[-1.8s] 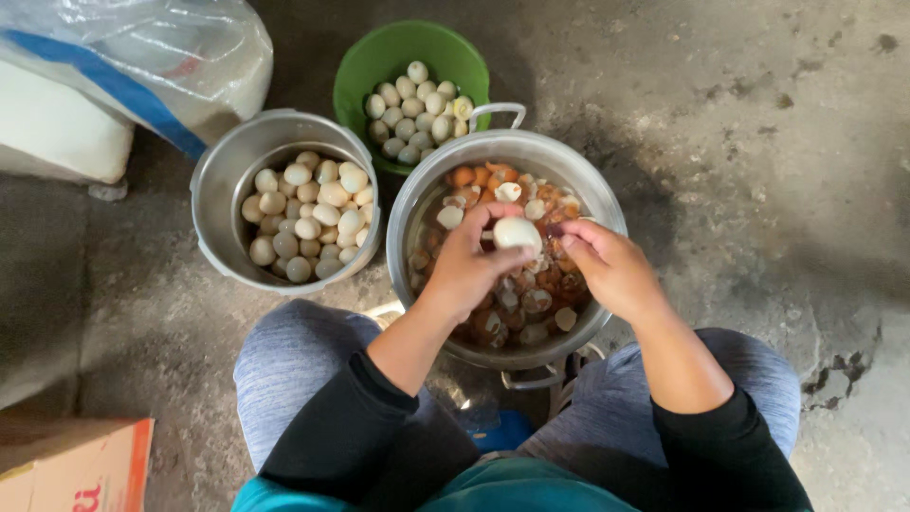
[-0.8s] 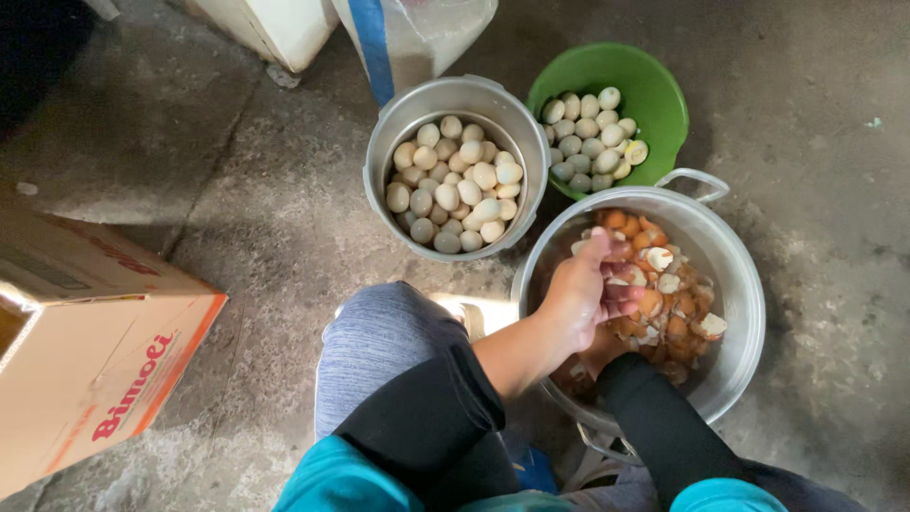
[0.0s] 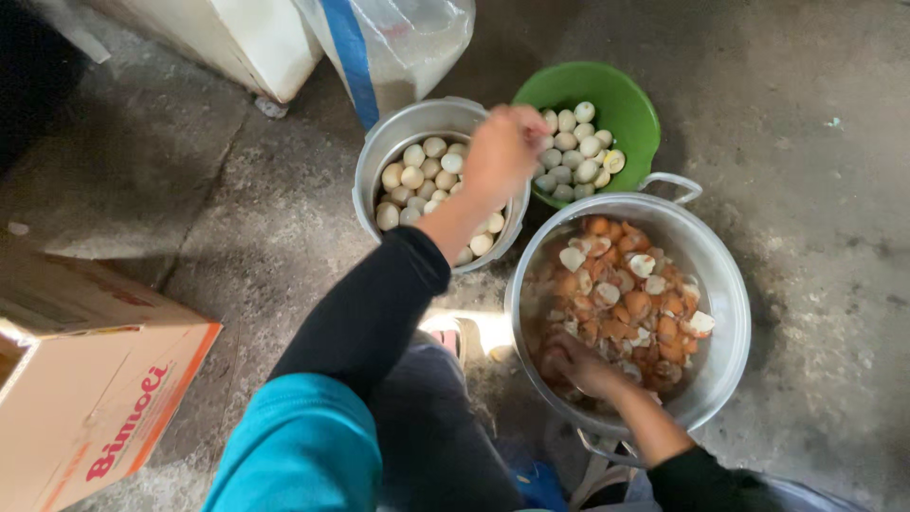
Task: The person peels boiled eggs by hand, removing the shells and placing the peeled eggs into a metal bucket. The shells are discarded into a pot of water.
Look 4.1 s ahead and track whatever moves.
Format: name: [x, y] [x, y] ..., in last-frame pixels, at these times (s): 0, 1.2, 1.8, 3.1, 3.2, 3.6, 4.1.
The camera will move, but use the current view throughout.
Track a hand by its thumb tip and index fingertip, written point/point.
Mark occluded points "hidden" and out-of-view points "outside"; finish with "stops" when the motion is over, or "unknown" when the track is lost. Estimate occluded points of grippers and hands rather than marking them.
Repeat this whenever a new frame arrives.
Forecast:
boiled egg: hidden [547, 360] [550, 375] [686, 336] [691, 337] [709, 340] [688, 326]
left hand: [533, 145]/[539, 135] [426, 146]/[427, 148] [517, 164]/[522, 160] [689, 375]/[709, 318] [685, 366]/[711, 314] [691, 361]/[732, 307] [688, 354]/[713, 298]
right hand: [551, 355]/[552, 342] [540, 358]/[543, 352] [544, 374]/[549, 366] [701, 334]/[691, 312] [705, 352]/[725, 319] [709, 358]/[733, 325] [715, 341]/[717, 315]

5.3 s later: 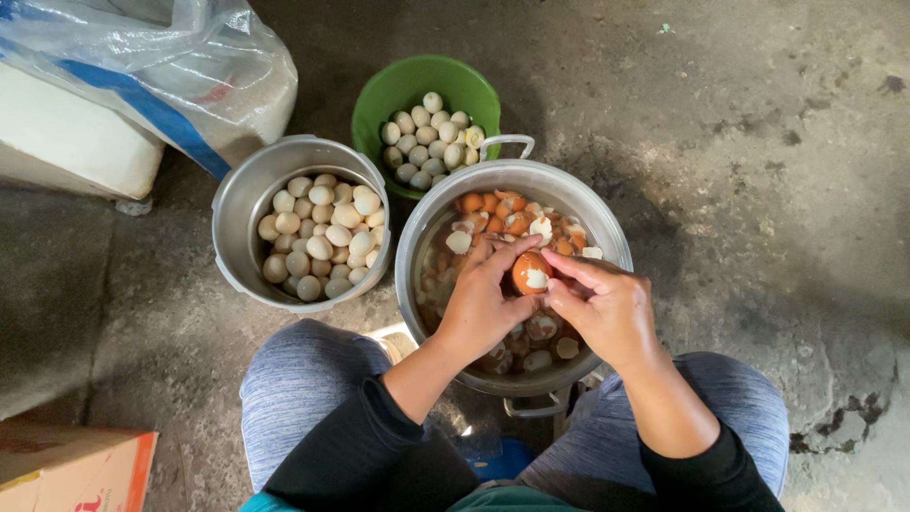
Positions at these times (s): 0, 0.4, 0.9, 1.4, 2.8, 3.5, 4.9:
left hand: [543, 300]/[538, 235] [545, 300]/[536, 244] [542, 289]/[541, 247] [544, 295]/[542, 249] [508, 246]/[521, 241] [419, 214]/[431, 199] [330, 207]/[351, 186]
right hand: [551, 287]/[549, 251] [585, 258]/[576, 241] [557, 284]/[550, 249] [572, 273]/[564, 249] [632, 259]/[647, 224] [442, 279]/[446, 267] [525, 310]/[506, 305]

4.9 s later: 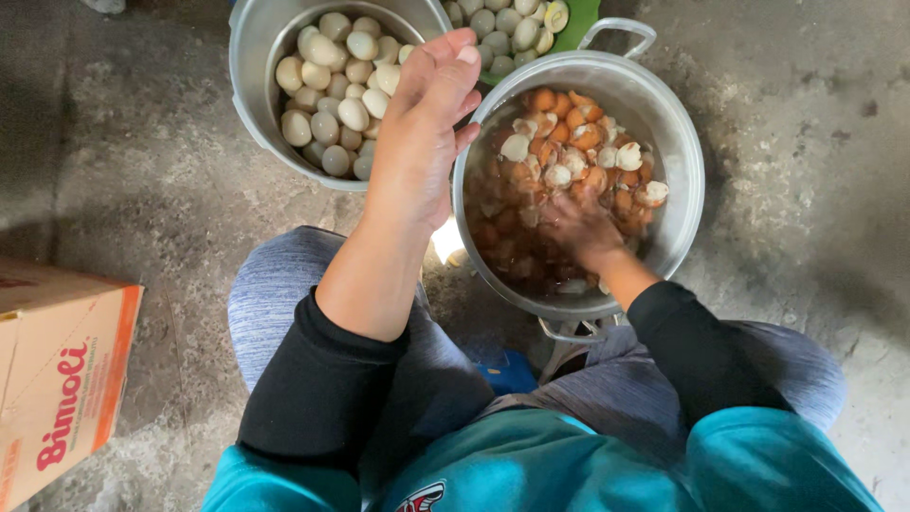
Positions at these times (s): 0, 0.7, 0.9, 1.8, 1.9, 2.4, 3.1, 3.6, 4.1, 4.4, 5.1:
boiled egg: hidden hidden hidden [514, 261] [526, 243] [623, 205] [649, 199] [644, 206] [648, 199] [640, 203] [646, 198]
left hand: [463, 63]/[469, 38] [479, 76]/[480, 46] [481, 78]/[479, 49] [530, 120]/[527, 96] [548, 140]/[542, 108] [608, 237]/[636, 169] [637, 238]/[659, 167] [649, 244]/[663, 173] [658, 240]/[668, 169] [653, 238]/[669, 170] [651, 216]/[660, 166]
right hand: [565, 235]/[543, 226] [484, 227]/[485, 223] [479, 238]/[477, 227] [506, 269]/[506, 259] [514, 250]/[512, 240] [640, 224]/[661, 185] [680, 222]/[704, 208] [667, 221]/[678, 196] [665, 221]/[675, 183] [663, 222]/[668, 186] [657, 223]/[665, 178]

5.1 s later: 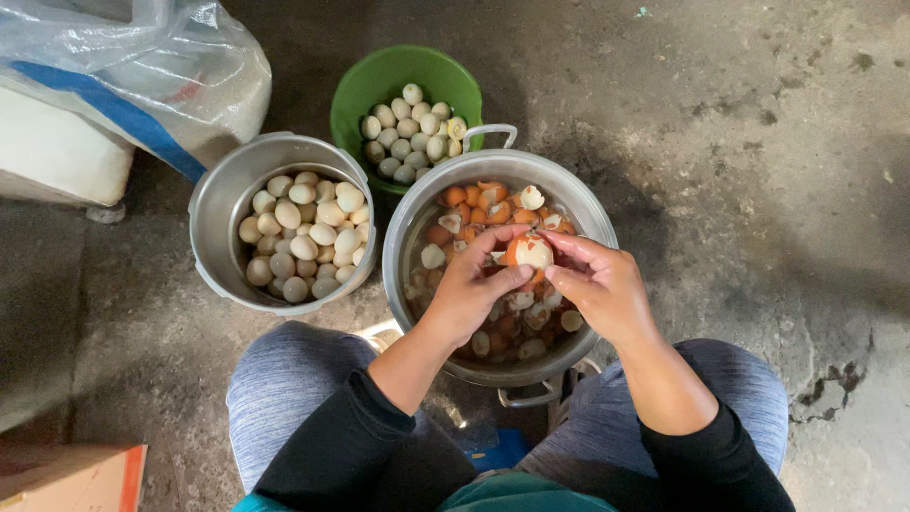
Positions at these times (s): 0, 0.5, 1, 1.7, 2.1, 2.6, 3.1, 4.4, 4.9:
boiled egg: [530, 255] [532, 252] [525, 258] [522, 264] [510, 252] hidden hidden hidden hidden
left hand: [528, 268]/[529, 229] [530, 271]/[530, 232] [528, 285]/[527, 234] [537, 294]/[528, 244] [521, 283]/[522, 231] [499, 277]/[478, 205] [442, 242]/[418, 201] [469, 272]/[458, 273] [476, 278]/[469, 260]
right hand: [551, 272]/[546, 235] [549, 274]/[547, 225] [568, 259]/[562, 244] [544, 281]/[542, 252] [569, 266]/[567, 239] [519, 228]/[497, 237] [426, 287]/[420, 272] [463, 325]/[461, 313] [450, 336]/[445, 297]

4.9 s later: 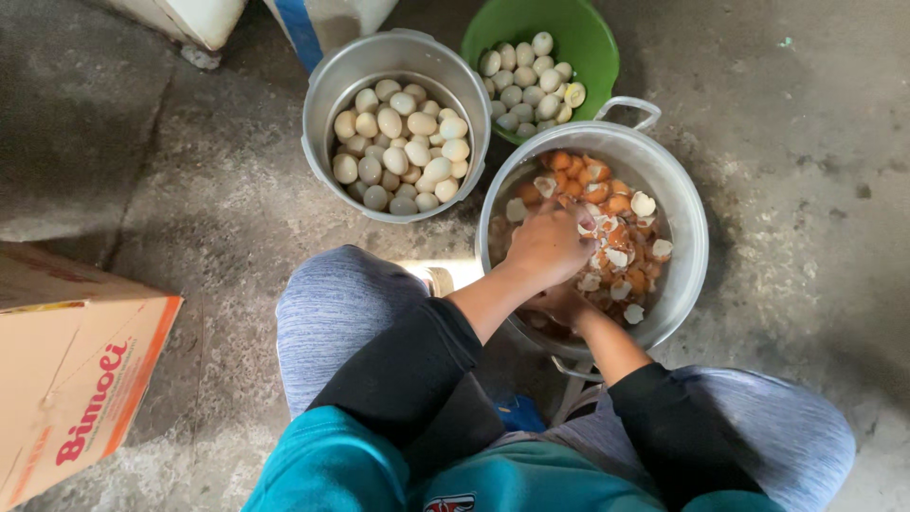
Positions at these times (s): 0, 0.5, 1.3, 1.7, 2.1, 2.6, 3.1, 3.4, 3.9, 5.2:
boiled egg: hidden hidden [593, 259] [637, 245] [653, 244] [655, 243] [653, 239] [666, 240] [669, 252] hidden
left hand: [594, 245]/[590, 226] [602, 239]/[593, 220] [593, 225]/[592, 204] [622, 252]/[642, 218] [639, 252]/[656, 220] [656, 267]/[659, 224] [654, 239]/[653, 212] [665, 245]/[667, 223] [656, 247]/[666, 226] [575, 194]/[570, 182]
right hand: [515, 294]/[519, 256] [518, 304]/[517, 299] [580, 270]/[590, 239] [641, 265]/[665, 229] [655, 264]/[676, 252] [666, 259]/[676, 234] [683, 257]/[682, 239] [669, 267]/[676, 225] [684, 270]/[680, 225] [528, 254]/[526, 244]

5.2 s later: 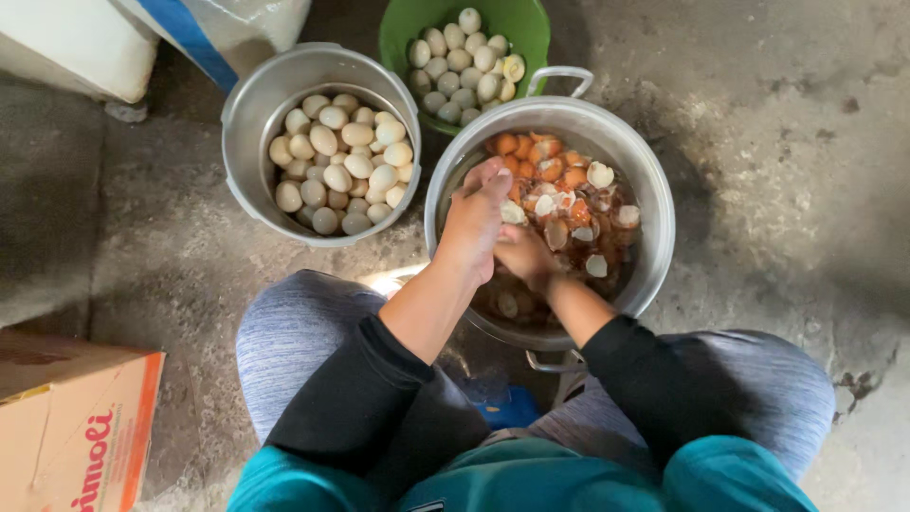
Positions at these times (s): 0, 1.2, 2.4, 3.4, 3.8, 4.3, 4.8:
boiled egg: hidden hidden [529, 249] [551, 217] [563, 220] [570, 223] [574, 221]
left hand: [501, 179]/[500, 165] [201, 102]/[205, 78] [502, 193]/[504, 172] [541, 260]/[521, 199] [566, 252]/[564, 180] [570, 253]/[574, 181] [580, 249]/[575, 191]
right hand: [486, 241]/[485, 231] [488, 261]/[488, 257] [518, 245]/[528, 230] [570, 215]/[554, 199] [573, 240]/[581, 198] [579, 242]/[590, 201] [614, 227]/[607, 191]

